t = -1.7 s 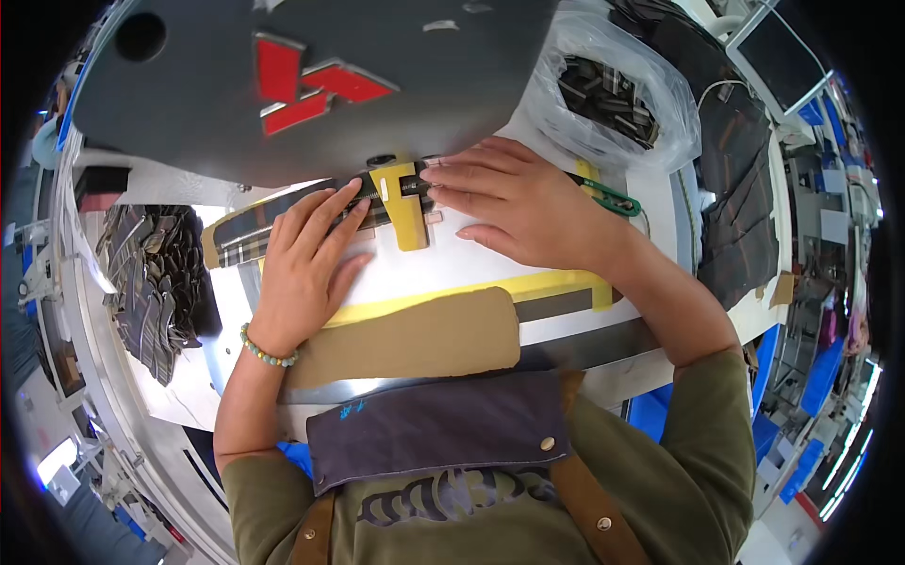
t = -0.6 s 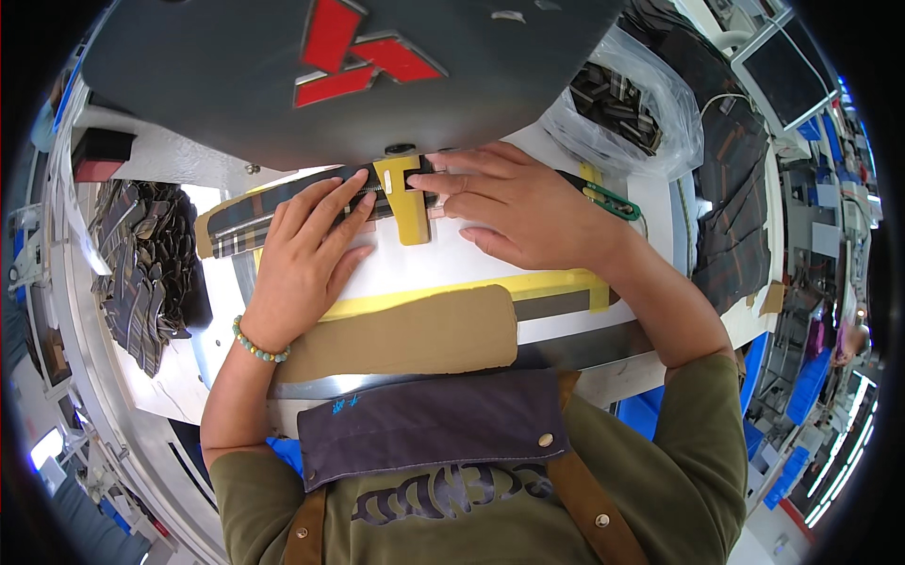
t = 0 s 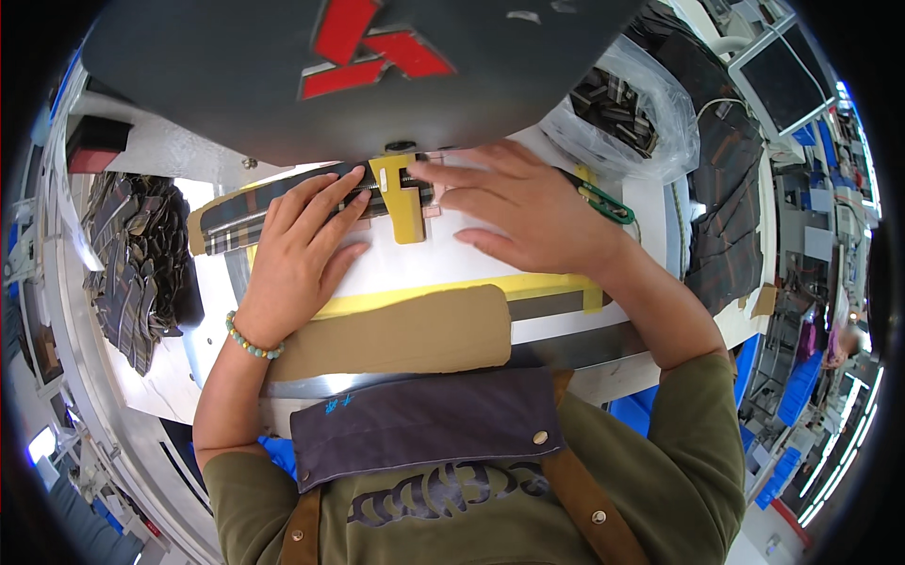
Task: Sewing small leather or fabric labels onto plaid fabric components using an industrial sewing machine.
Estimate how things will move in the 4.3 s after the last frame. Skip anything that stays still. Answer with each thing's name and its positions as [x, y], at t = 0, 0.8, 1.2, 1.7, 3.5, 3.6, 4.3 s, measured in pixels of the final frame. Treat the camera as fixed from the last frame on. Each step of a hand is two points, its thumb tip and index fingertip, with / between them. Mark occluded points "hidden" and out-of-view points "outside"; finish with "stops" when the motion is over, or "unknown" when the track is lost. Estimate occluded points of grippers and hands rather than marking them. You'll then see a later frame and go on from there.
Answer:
right hand: [463, 231]/[440, 200] [448, 222]/[423, 184] [449, 219]/[430, 181] [449, 219]/[430, 181] [452, 245]/[435, 200] [453, 244]/[436, 200] [577, 97]/[570, 80]

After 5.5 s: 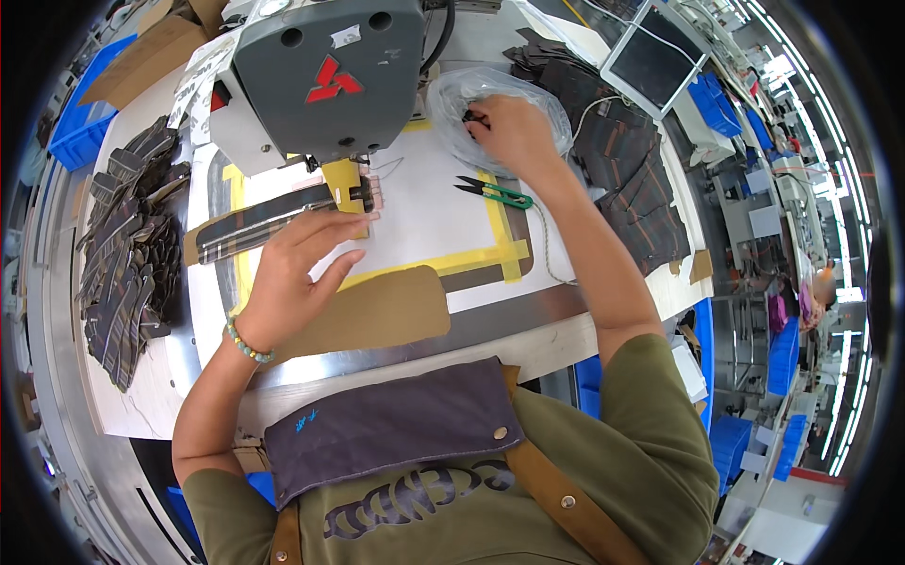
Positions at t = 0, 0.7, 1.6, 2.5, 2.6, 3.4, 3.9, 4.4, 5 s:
small dark striped fabric label: hidden [386, 226] [362, 246] [379, 274] [380, 263] [361, 187] stops
small dark striped fabric label: hidden hidden [428, 206] [439, 165] stops
left hand: [354, 255]/[359, 225] [377, 226]/[385, 219] [361, 246]/[351, 207] [373, 277]/[372, 275] [368, 270]/[368, 263] [352, 252]/[355, 197] stops
right hand: [475, 120]/[473, 113] [410, 212]/[394, 206] [437, 205]/[434, 203] [393, 272]/[384, 267] [396, 256]/[391, 252] [371, 188]/[369, 184] [393, 213]/[374, 199] [388, 224]/[372, 202] [395, 207]/[384, 175]

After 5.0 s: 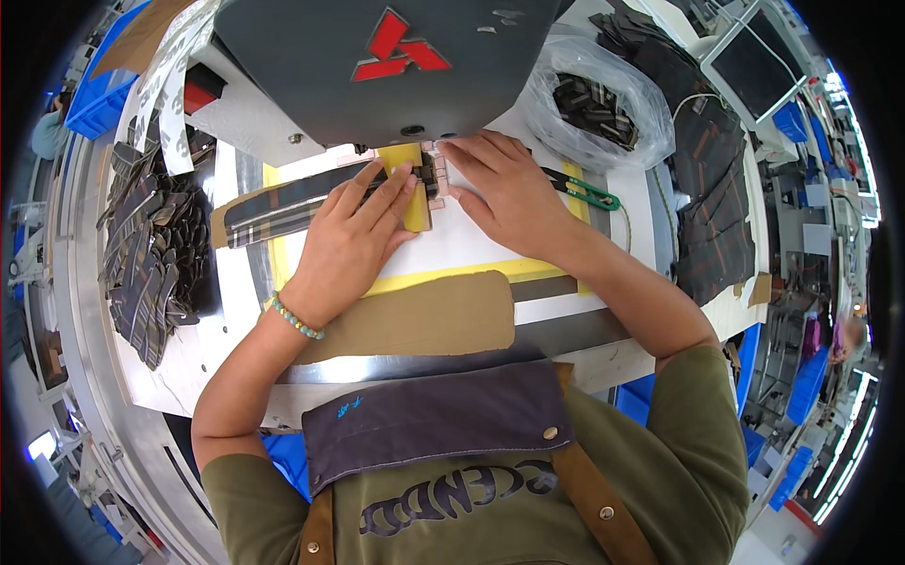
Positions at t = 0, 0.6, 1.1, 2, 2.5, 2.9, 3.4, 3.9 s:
long dark plaid fabric strip with orange stripes: hidden hidden hidden hidden hidden hidden [708, 214] [715, 185]
left hand: [400, 239]/[410, 181] [403, 237]/[407, 181] [399, 234]/[409, 179] [408, 196]/[408, 147] [387, 217]/[403, 168] [378, 223]/[401, 173] [499, 240]/[531, 206] [547, 150]/[568, 130]
right hand: [461, 191]/[449, 152] [454, 215]/[432, 181] [459, 204]/[445, 166] [459, 166]/[456, 123] [480, 207]/[471, 166] [708, 247]/[706, 227] [717, 242]/[717, 238] [726, 183]/[725, 178]

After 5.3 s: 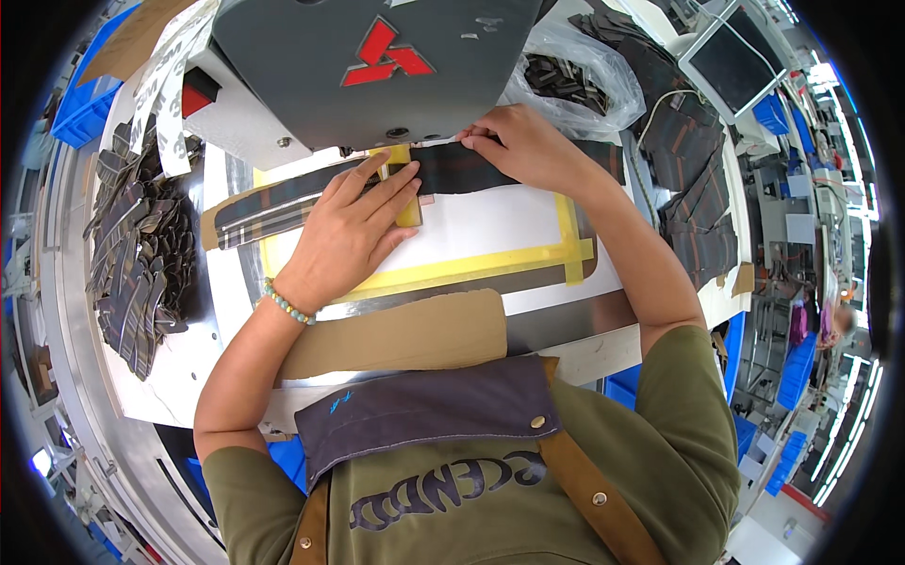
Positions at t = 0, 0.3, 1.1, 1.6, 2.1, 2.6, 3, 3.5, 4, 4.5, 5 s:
long dark plaid fabric strip with orange stripes: [520, 167] [524, 165] [527, 161] [527, 161] [528, 156] [530, 147] [532, 134] [531, 137] [532, 164] stops
left hand: [406, 236]/[413, 184] [414, 237]/[419, 183] [380, 206]/[388, 173] [397, 223]/[407, 179] [385, 212]/[395, 178] [375, 200]/[392, 165] [364, 182]/[374, 150] [334, 145]/[322, 150] [366, 172]/[362, 169] [390, 171]/[373, 177] [392, 162]/[378, 170]
right hand: [469, 143]/[463, 132] [472, 140]/[466, 138] [464, 191]/[430, 190] [458, 193]/[431, 190] [462, 190]/[428, 189] [451, 180]/[426, 177] [452, 158]/[427, 151] [453, 158]/[433, 145] [440, 217]/[412, 183] [450, 201]/[424, 180] [445, 201]/[423, 185]

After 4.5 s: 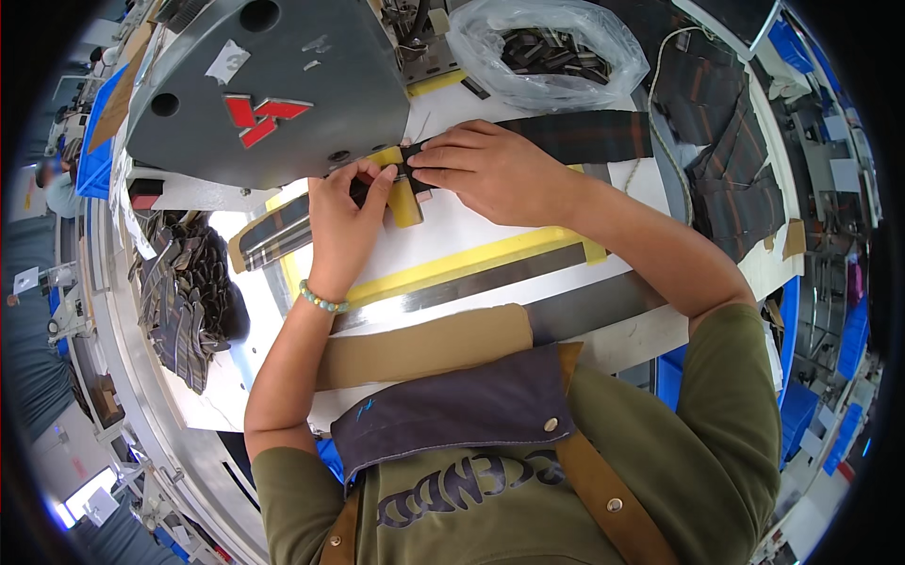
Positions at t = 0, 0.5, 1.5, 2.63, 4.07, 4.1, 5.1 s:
left hand: [388, 173]/[375, 181] [387, 164]/[378, 173] [423, 222]/[414, 169] [418, 200]/[400, 147] [391, 204]/[378, 154] [391, 204]/[378, 154] [390, 165]/[381, 165]

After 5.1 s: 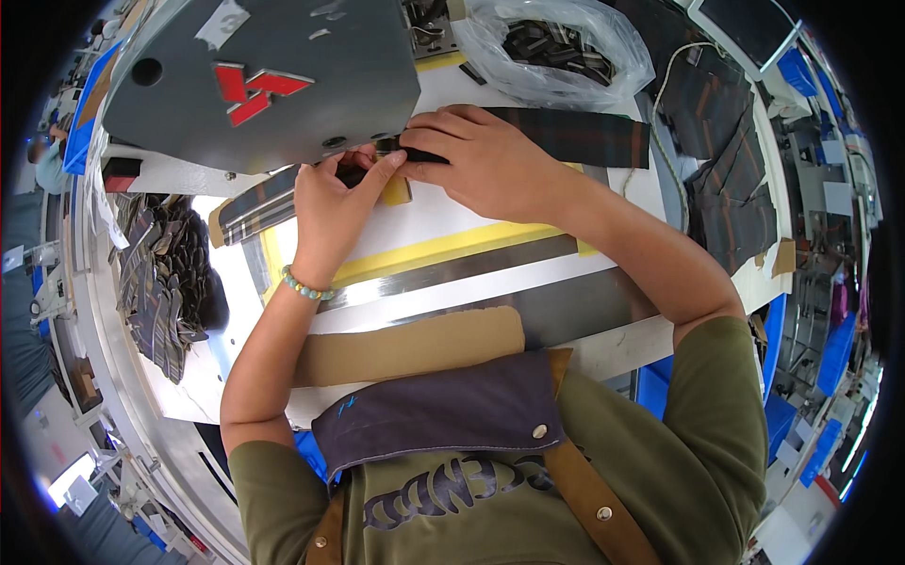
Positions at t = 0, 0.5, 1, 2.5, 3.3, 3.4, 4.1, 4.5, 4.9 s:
small dark striped fabric label: [389, 145] [387, 151] [381, 153] [391, 150] [392, 150] [395, 149] [404, 149] [408, 147] [402, 152]
left hand: [383, 156]/[373, 156] [377, 144]/[369, 150] [367, 147]/[364, 154] [374, 148]/[371, 147] [383, 204]/[386, 164] [390, 205]/[391, 163] [382, 197]/[384, 153] [411, 204]/[398, 152] [410, 207]/[397, 159]
right hand: [442, 172]/[405, 157] [447, 170]/[415, 153] [449, 169]/[416, 152] [431, 178]/[410, 165] [435, 179]/[414, 164] [439, 179]/[416, 162] [451, 167]/[423, 151] [451, 169]/[423, 152] [451, 174]/[415, 152]

